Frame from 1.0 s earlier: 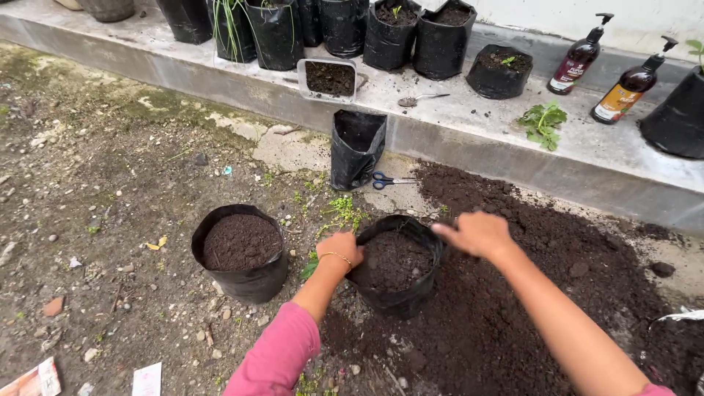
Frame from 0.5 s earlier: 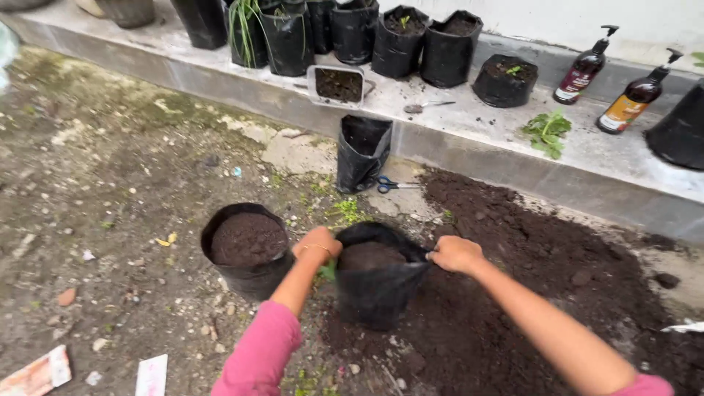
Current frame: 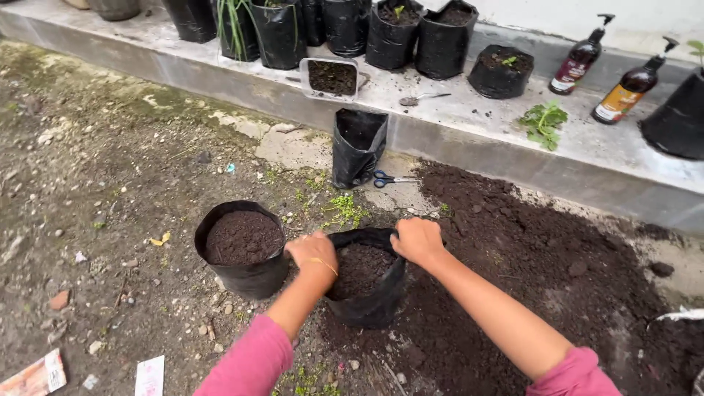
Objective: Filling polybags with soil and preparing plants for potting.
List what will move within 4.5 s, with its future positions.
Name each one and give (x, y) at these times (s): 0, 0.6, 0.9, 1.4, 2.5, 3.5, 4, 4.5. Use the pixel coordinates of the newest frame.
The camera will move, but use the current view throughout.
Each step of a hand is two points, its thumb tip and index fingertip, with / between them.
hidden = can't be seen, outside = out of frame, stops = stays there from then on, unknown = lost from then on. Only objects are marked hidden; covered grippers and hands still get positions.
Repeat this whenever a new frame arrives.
black polybag partly filled with soil: (364, 278) (345, 275) (345, 275) (345, 275) (345, 275) (360, 281) stops
left hand: (330, 253)/(318, 245) (480, 365)/(468, 300) (523, 387)/(499, 318) (538, 265)/(509, 221) (488, 252)/(479, 249) (362, 267)/(346, 251) (346, 309)/(348, 301) (339, 255)/(320, 226)
right hand: (392, 239)/(404, 237) (525, 349)/(538, 316) (509, 376)/(546, 337) (562, 225)/(579, 208) (525, 258)/(502, 250) (361, 284)/(369, 249) (376, 281)/(380, 273) (374, 269)/(358, 264)

